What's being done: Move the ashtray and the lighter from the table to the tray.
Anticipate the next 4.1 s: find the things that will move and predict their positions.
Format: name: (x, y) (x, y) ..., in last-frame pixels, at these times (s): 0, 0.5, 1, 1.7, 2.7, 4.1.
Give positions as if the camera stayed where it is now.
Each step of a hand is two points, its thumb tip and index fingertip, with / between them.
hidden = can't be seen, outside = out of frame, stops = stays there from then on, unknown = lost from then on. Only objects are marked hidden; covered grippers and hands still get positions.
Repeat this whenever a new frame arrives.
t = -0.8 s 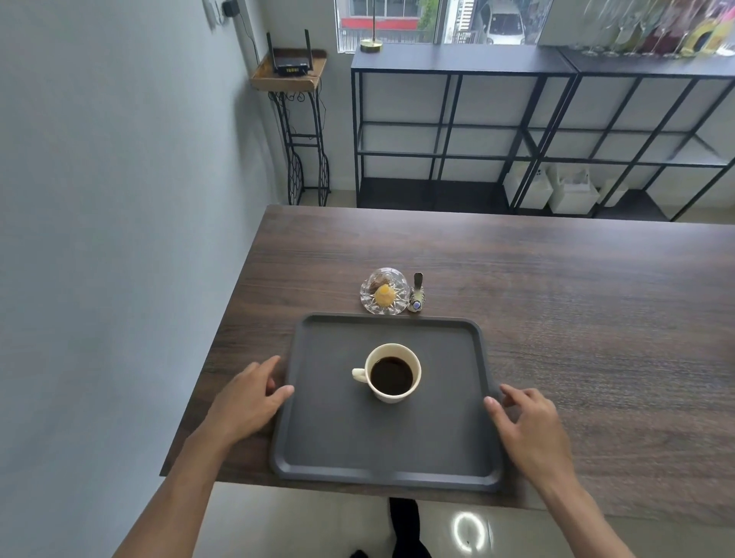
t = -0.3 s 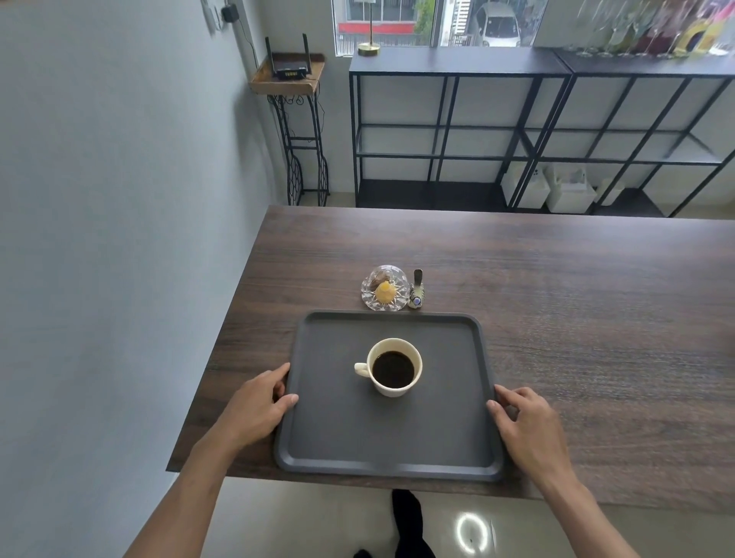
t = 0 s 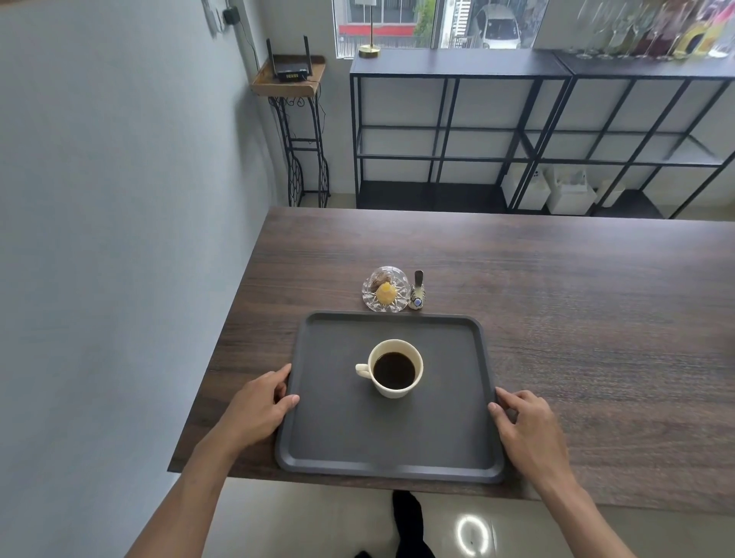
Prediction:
clear glass ashtray: (386, 290) (386, 290) (386, 290) (386, 290) (368, 278) (269, 283)
small patterned lighter: (418, 291) (418, 291) (418, 291) (418, 291) (405, 281) (298, 276)
left hand: (297, 391)/(288, 357) (298, 393)/(289, 357) (292, 369)/(283, 352) (386, 294)/(355, 266) (384, 292)/(351, 261) (287, 298)/(239, 261)
right hand: (494, 407)/(497, 392) (495, 409)/(500, 393) (503, 391)/(503, 389) (451, 283)/(451, 293) (403, 280)/(404, 291) (290, 268)/(304, 291)

